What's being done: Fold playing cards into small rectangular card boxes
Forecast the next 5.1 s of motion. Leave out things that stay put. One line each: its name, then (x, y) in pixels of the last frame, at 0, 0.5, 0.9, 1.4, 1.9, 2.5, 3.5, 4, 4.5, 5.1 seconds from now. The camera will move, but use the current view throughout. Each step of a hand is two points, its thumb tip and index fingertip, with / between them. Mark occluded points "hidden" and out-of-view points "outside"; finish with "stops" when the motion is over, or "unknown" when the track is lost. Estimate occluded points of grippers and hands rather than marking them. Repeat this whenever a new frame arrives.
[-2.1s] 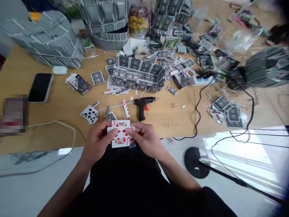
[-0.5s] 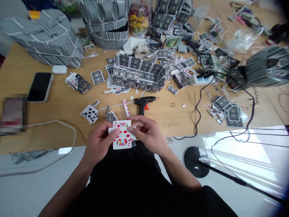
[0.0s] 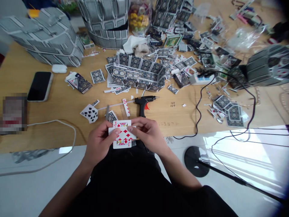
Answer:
jack of diamonds playing card: (122, 134) (122, 134) (122, 134) (121, 134) (122, 135) (122, 138) (121, 136) (122, 136) (107, 128) (116, 134)
narrow folded ten of diamonds card: (122, 134) (122, 134) (122, 134) (122, 134) (122, 134) (122, 134) (121, 132) (123, 133) (126, 125) (128, 116)
left hand: (119, 129)/(114, 134) (119, 129)/(114, 134) (119, 129)/(114, 134) (119, 129)/(115, 134) (119, 130)/(114, 135) (119, 130)/(120, 128) (119, 127)/(118, 130) (119, 129)/(117, 134) (102, 121)/(101, 124) (112, 126)/(110, 129)
right hand: (127, 129)/(128, 125) (126, 129)/(129, 126) (125, 131)/(128, 127) (126, 129)/(127, 125) (126, 131)/(128, 126) (127, 130)/(127, 128) (132, 130)/(123, 134) (122, 136)/(124, 125) (127, 126)/(127, 121) (118, 129)/(119, 122)

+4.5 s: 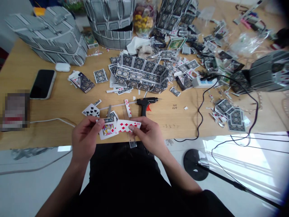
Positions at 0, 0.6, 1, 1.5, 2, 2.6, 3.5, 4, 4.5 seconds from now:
jack of diamonds playing card: (108, 128) (118, 135) (120, 136) (118, 139) (117, 139) (120, 139) stops
narrow folded ten of diamonds card: (128, 126) (130, 117) stops
left hand: (104, 121)/(103, 124) (114, 126)/(112, 130) (118, 129)/(115, 132) (119, 129)/(118, 132) (116, 130)/(117, 131) (118, 132)/(120, 128) (118, 131)/(119, 133) stops
right hand: (129, 127)/(129, 122) (120, 130)/(121, 123) (123, 128)/(124, 127) (124, 129)/(119, 128) (119, 138)/(122, 132) (123, 134)/(122, 131) (123, 137)/(120, 136) stops

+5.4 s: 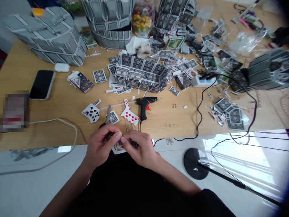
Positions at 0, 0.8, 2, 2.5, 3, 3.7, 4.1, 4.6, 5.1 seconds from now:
jack of diamonds playing card: (118, 145) (124, 150) (129, 165) (128, 168) (129, 166) (148, 151) (141, 126) (142, 123) (126, 131)
narrow folded ten of diamonds card: (130, 117) (130, 117) (130, 117) (130, 117) (130, 117) (130, 117) (129, 115) (122, 115) (121, 130)
left hand: (119, 133)/(120, 137) (122, 136)/(119, 142) (119, 150)/(116, 157) (121, 152)/(118, 160) (121, 149)/(117, 157) (116, 138)/(112, 146) (126, 115)/(119, 111) (118, 112)/(113, 112) (120, 120)/(116, 121)
right hand: (121, 141)/(122, 147) (122, 136)/(133, 145) (125, 152)/(126, 158) (127, 156)/(130, 162) (132, 152)/(137, 158) (151, 137)/(155, 145) (152, 123)/(147, 128) (154, 119)/(149, 122) (131, 131)/(130, 130)

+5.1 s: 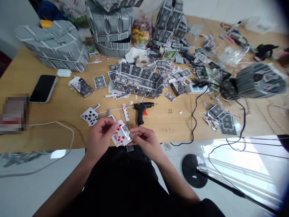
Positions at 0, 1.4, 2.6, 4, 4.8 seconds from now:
narrow folded ten of diamonds card: (118, 133) (124, 137) (124, 135) (124, 135) (123, 137)
left hand: (118, 124)/(114, 124) (124, 146)/(125, 134) (116, 135)/(114, 133) (120, 137)/(117, 133) (119, 133)/(117, 136)
right hand: (128, 135)/(127, 134) (124, 137)/(126, 133) (123, 141)/(128, 123) (132, 129)/(128, 122) (124, 140)/(127, 127)

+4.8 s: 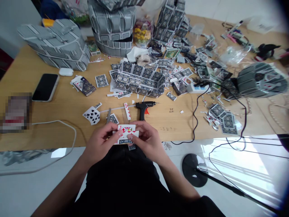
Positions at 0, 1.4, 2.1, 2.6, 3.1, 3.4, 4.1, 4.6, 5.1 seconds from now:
jack of diamonds playing card: (126, 134) (126, 139) (127, 134) (127, 132) (125, 139) (127, 144) (125, 148) (125, 149) (125, 146)
narrow folded ten of diamonds card: (126, 135) (125, 137) (125, 134) (125, 132) (123, 136) (124, 141) (124, 145) (124, 146) (124, 144)
left hand: (121, 131)/(119, 134) (119, 133)/(125, 135) (122, 131)/(122, 129) (124, 134)/(123, 131) (123, 133)/(121, 139) (124, 136)/(120, 143) (127, 139)/(121, 146) (127, 138)/(122, 146) (125, 135)/(121, 143)
right hand: (126, 138)/(129, 125) (130, 134)/(128, 135) (132, 130)/(126, 129) (128, 129)/(128, 130) (124, 136)/(128, 137) (126, 140)/(130, 145) (128, 139)/(135, 151) (127, 141)/(136, 150) (125, 141)/(135, 150)

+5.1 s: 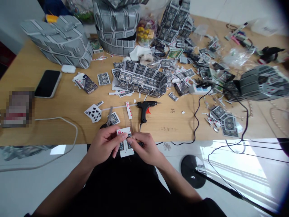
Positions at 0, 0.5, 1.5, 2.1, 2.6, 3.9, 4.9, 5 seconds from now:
jack of diamonds playing card: (126, 144) (125, 142) (125, 135) (125, 134) (126, 134) (126, 132) stops
narrow folded ten of diamonds card: (126, 142) (124, 140) (125, 134) (126, 134) (126, 134) stops
left hand: (127, 133)/(122, 141) (127, 132)/(121, 141) (119, 130)/(119, 137) (120, 131)/(122, 132) (121, 130)/(122, 130) (119, 130)/(119, 132) (118, 128)/(121, 137) (116, 127)/(119, 135)
right hand: (127, 139)/(136, 149) (122, 142)/(137, 149) (128, 134)/(129, 141) (127, 134)/(129, 141) (128, 133)/(130, 140) (128, 131)/(130, 137) stops

